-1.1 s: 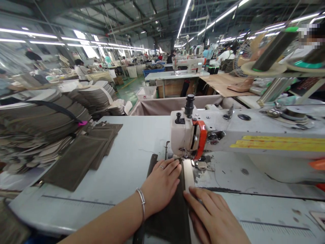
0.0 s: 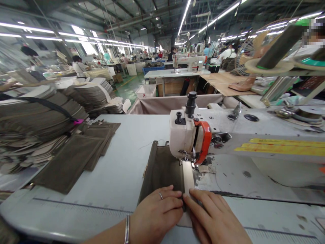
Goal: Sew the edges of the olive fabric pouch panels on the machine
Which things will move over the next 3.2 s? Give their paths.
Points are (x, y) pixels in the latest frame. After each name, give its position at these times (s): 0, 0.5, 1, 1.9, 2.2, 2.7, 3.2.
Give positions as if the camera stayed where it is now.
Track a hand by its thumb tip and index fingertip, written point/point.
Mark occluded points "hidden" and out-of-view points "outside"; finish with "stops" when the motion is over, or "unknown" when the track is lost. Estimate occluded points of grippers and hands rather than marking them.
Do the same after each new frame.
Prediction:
olive fabric pouch panel: (162, 178) (163, 168) (164, 160) (163, 155) (163, 150) (162, 145) (162, 144)
beige rounded panel: (188, 182) (188, 174) (187, 169) (187, 166) (186, 164) stops
left hand: (180, 218)/(187, 214) (181, 197)/(186, 195) (181, 184)/(184, 184) (183, 181)/(185, 179) (180, 175)/(184, 173) (178, 166)/(179, 167) (177, 164)/(180, 166)
right hand: (198, 214)/(185, 198) (197, 210)/(185, 194) (193, 200)/(184, 184) (190, 192)/(183, 175) (188, 189)/(183, 171) (187, 186)/(183, 167) (187, 185)/(183, 167)

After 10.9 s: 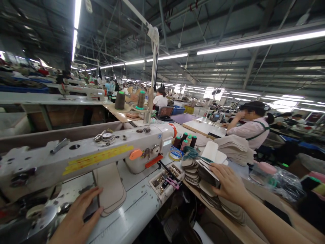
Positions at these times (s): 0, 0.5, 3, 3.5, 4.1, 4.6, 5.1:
thick stack of beige panels: (229, 199) (227, 197) hidden (105, 217) (124, 180) (119, 182) (119, 182)
beige rounded panel: hidden hidden hidden hidden hidden (124, 182) (96, 243)
left hand: (100, 207)/(101, 189) (100, 207)/(102, 191) (113, 218)/(132, 211) (101, 184)/(103, 181) (124, 171)/(118, 164) (115, 181)/(111, 182) outside
right hand: (214, 185)/(209, 168) (211, 191)/(209, 170) unknown

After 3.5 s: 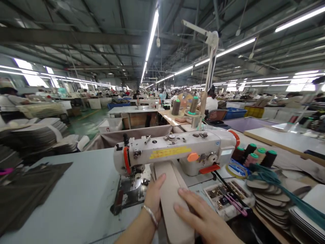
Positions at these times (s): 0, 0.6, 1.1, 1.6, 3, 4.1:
thick stack of beige panels: (173, 200) (180, 176) (176, 177) stops
beige rounded panel: hidden hidden (180, 178) (165, 217) (133, 216) hidden
olive fabric pouch panel: (15, 200) (15, 200) (15, 200) (15, 200) (15, 200) outside
left hand: (168, 173)/(167, 171) (179, 169)/(175, 161) (173, 174)/(170, 174) (156, 243)/outside (127, 197)/(134, 188) outside/(8, 211)
right hand: (194, 220)/(177, 207) (189, 195)/(184, 177) (184, 200)/(178, 188) (179, 225)/(162, 209) (143, 210)/(128, 205) unknown

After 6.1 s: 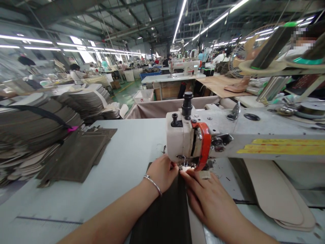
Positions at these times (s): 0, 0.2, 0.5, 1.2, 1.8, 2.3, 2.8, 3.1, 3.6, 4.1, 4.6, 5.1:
beige rounded panel: (196, 218) (196, 225) (196, 221) (195, 223) (193, 209) (192, 205) (192, 203) (192, 199) (190, 187) (188, 175) (185, 171) (185, 171)
olive fabric pouch panel: (164, 211) (163, 217) (162, 222) (160, 230) (164, 221) (163, 219) (163, 209) (163, 199) (161, 180) (160, 164) (161, 153) (161, 151)
left hand: (177, 166)/(178, 166) (175, 170)/(179, 165) outside (176, 190)/(181, 175) (177, 188)/(182, 173) (176, 192)/(182, 175) unknown
right hand: (191, 191)/(182, 172) (192, 195)/(182, 179) (199, 236)/(186, 212) (200, 238)/(187, 215) (200, 231)/(188, 214) (200, 228)/(189, 213) (200, 233)/(189, 217) (201, 234)/(189, 218) (199, 225)/(188, 211) (193, 206)/(185, 191) (189, 196)/(183, 176) (189, 195)/(183, 174)

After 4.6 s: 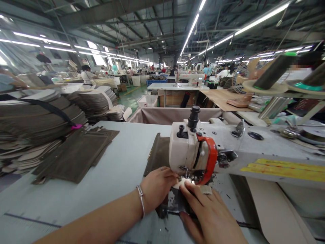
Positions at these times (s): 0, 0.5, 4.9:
right hand: (187, 211)/(182, 188) (186, 209)/(182, 186) (191, 205)/(177, 188)

